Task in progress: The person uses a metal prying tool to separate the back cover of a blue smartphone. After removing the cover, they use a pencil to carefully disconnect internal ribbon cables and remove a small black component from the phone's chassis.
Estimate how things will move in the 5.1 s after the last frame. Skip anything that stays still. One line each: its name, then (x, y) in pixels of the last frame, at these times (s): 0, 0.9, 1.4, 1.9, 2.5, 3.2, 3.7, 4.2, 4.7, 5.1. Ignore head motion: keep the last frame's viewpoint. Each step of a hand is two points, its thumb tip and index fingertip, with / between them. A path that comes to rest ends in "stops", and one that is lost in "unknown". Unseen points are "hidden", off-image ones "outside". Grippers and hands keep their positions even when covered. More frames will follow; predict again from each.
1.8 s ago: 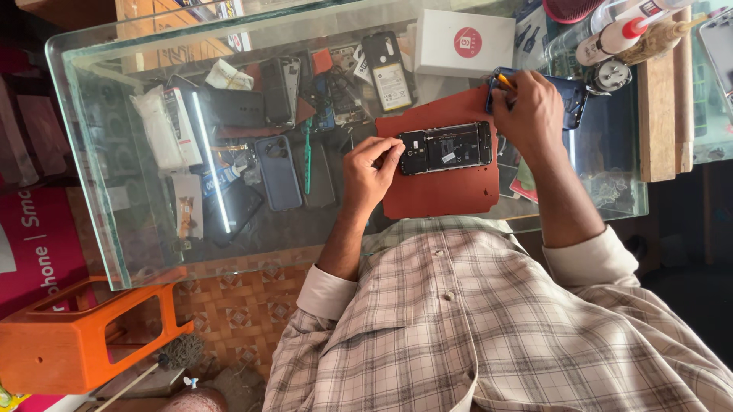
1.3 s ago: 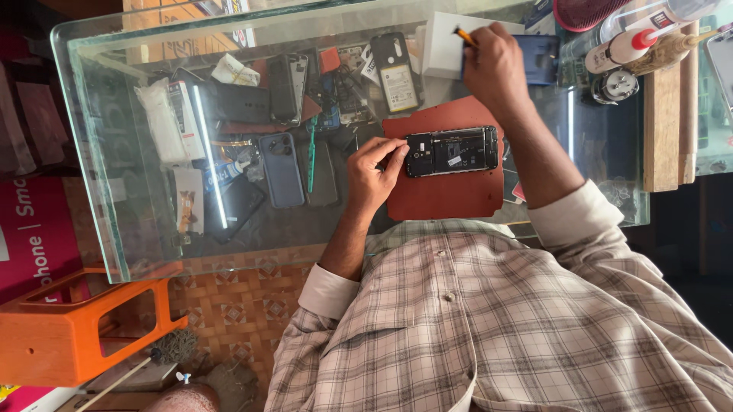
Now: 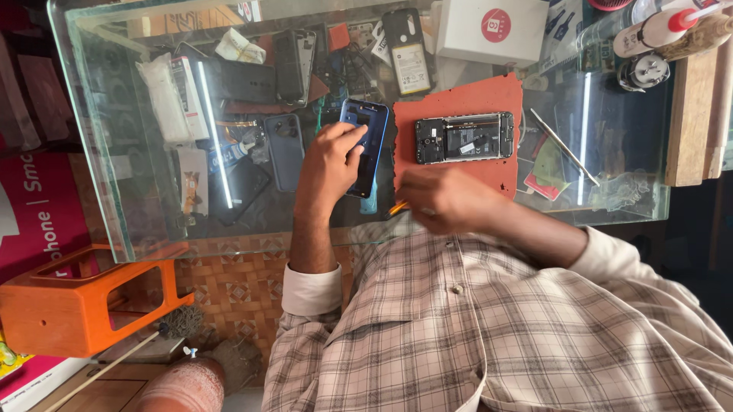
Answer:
orange precision screwdriver: (399, 207) (467, 127) (460, 119) (450, 115) (459, 114) (455, 110) (468, 105) (447, 105) (439, 113) (442, 107)
left hand: (359, 144)/(364, 128) (439, 165)/(413, 110) (439, 164)/(414, 112) (440, 161)/(415, 112) (437, 159)/(421, 136) (436, 159)/(422, 136) (437, 154)/(421, 127) (436, 159)/(399, 108) (433, 159)/(396, 110) (437, 159)/(392, 109)
right hand: (416, 207)/(402, 199) (453, 143)/(480, 124) (448, 130)/(470, 111) (444, 134)/(451, 120) (439, 125)/(452, 102) (445, 134)/(454, 111) (457, 121)/(477, 89) (435, 123)/(456, 92) (425, 126)/(438, 107) (422, 120)/(431, 94)

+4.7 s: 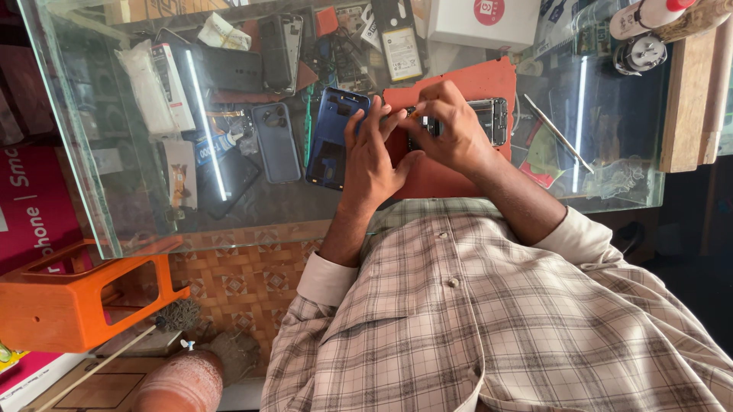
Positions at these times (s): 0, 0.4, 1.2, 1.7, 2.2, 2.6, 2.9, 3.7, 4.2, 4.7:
orange precision screwdriver: (419, 108) (422, 101) (411, 107) (403, 159) (390, 172) (390, 172) (390, 172) (424, 123) (415, 127) (409, 125)
left hand: (421, 152)/(381, 102) (425, 152)/(376, 101) (383, 143)/(378, 118) (392, 140)/(388, 128) (395, 134)/(395, 123) (351, 137)/(350, 126) (314, 146)/(314, 134) (403, 152)/(390, 125) (411, 151)/(394, 121) (413, 151)/(392, 118)
right hand: (411, 118)/(423, 99) (409, 112)/(415, 85) (412, 116)/(426, 87) (412, 136)/(395, 118) (416, 130)/(417, 114) (386, 134)/(390, 127) (383, 141)/(360, 123) (434, 129)/(452, 104) (429, 129)/(443, 112) (410, 136)/(415, 118)

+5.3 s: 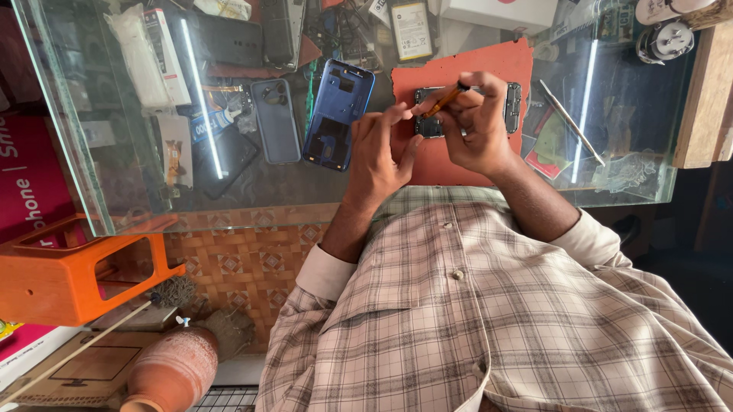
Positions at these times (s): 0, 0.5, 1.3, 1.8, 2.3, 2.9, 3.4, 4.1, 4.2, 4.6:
orange precision screwdriver: (444, 101) (437, 116) (430, 126) (430, 126) (413, 182) (419, 182) (455, 122) (436, 134) stops
left hand: (420, 138)/(403, 105) (379, 120)/(376, 114) (395, 133)/(386, 100) (425, 137)/(398, 89) (419, 136)/(402, 87) (416, 134)/(398, 87) (425, 141)/(401, 88) (428, 142)/(409, 90) stops
right hand: (441, 113)/(461, 80) (432, 130)/(451, 99) (419, 133)/(434, 114) (424, 134)/(436, 118) (417, 172)/(404, 155) (443, 173)/(425, 166) (439, 134)/(472, 105) (434, 145)/(436, 129) (437, 143)/(428, 128) (428, 142)/(439, 118)

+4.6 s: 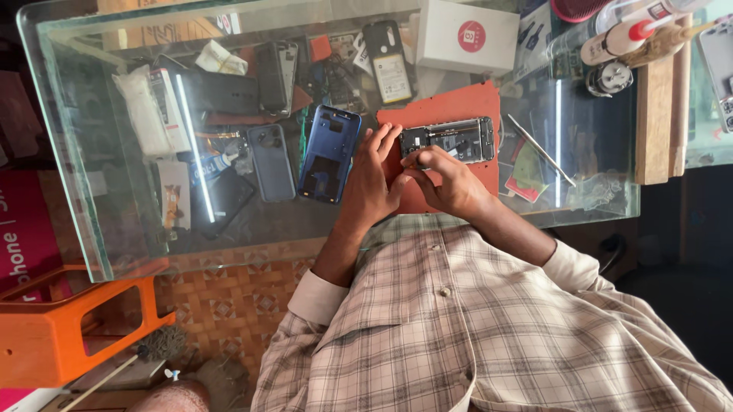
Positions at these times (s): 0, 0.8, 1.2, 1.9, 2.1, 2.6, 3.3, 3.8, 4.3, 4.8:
orange precision screwdriver: (415, 161) (411, 168) (410, 161) (408, 161) (414, 159) (415, 160) (427, 146) (429, 113) (397, 123) (398, 170)
left hand: (409, 175)/(395, 127) (410, 173)/(392, 128) (390, 230)/(391, 219) (403, 322)/(417, 275) (385, 189)/(374, 152) (413, 170)/(391, 119) (411, 172)/(392, 139) (375, 154)/(370, 153) (361, 152)/(351, 136) (405, 165)/(377, 126)
right hand: (409, 172)/(417, 150) (411, 181)/(418, 167) (412, 184)/(414, 167) (417, 170)/(416, 160) (405, 173)/(413, 148) (412, 168)/(421, 151) (425, 156)/(439, 130) (419, 128)/(447, 97) (406, 133)/(411, 121) (406, 139)/(387, 121)

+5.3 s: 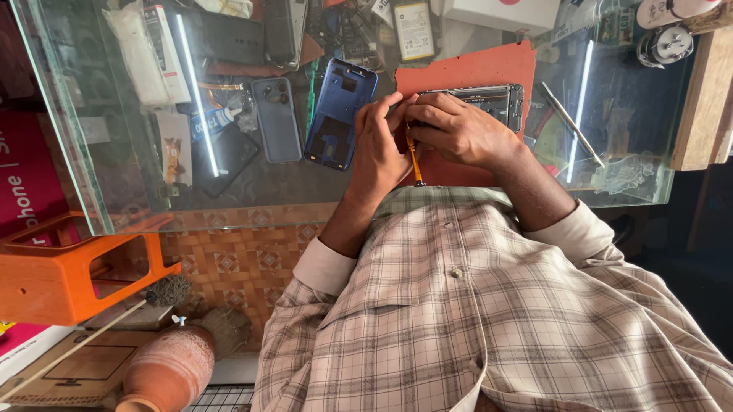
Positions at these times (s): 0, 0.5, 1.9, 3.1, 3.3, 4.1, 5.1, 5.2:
orange precision screwdriver: (413, 157) (464, 89) (464, 85) (439, 81) (432, 90) (429, 87) (538, 95) (543, 99)
left hand: (426, 136)/(398, 96) (437, 147)/(400, 94) (440, 145)/(408, 93) (407, 126)/(393, 106) (434, 142)/(413, 110) (435, 145)/(419, 110) (421, 90)/(414, 91) (419, 90)/(412, 91)
right hand: (421, 141)/(408, 133) (450, 104)/(475, 78) (460, 97)/(487, 66) (435, 92)/(458, 63) (431, 96)/(444, 78) (424, 105)/(440, 77) (517, 109)/(579, 76) (520, 111)/(581, 83)

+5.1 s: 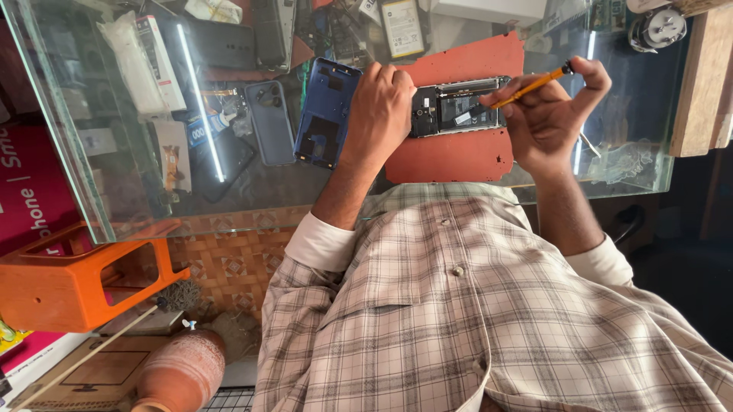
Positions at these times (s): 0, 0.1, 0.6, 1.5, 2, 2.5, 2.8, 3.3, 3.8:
orange precision screwdriver: (530, 87) (536, 91) (482, 101) (479, 99) (478, 99) (482, 99) (483, 99) (485, 97) (518, 92)
small black motherboard cover plate: (424, 111) (424, 111) (424, 111) (424, 111) (427, 109) (410, 95) (314, 95) (328, 115) (334, 118)
left hand: (412, 87)/(404, 89) (410, 87)/(403, 88) (345, 104)/(340, 105) (430, 139)/(417, 92) (427, 139)/(419, 93) (392, 115)/(392, 94) (319, 116)/(312, 94) (316, 140)/(313, 110) (333, 132)/(306, 96)
right hand: (510, 102)/(571, 66) (513, 104)/(574, 72) (468, 114)/(512, 84) (462, 111)/(506, 82) (464, 108)/(509, 78) (467, 108)/(512, 75) (467, 108)/(512, 78) (472, 109)/(516, 76) (501, 100)/(552, 74)

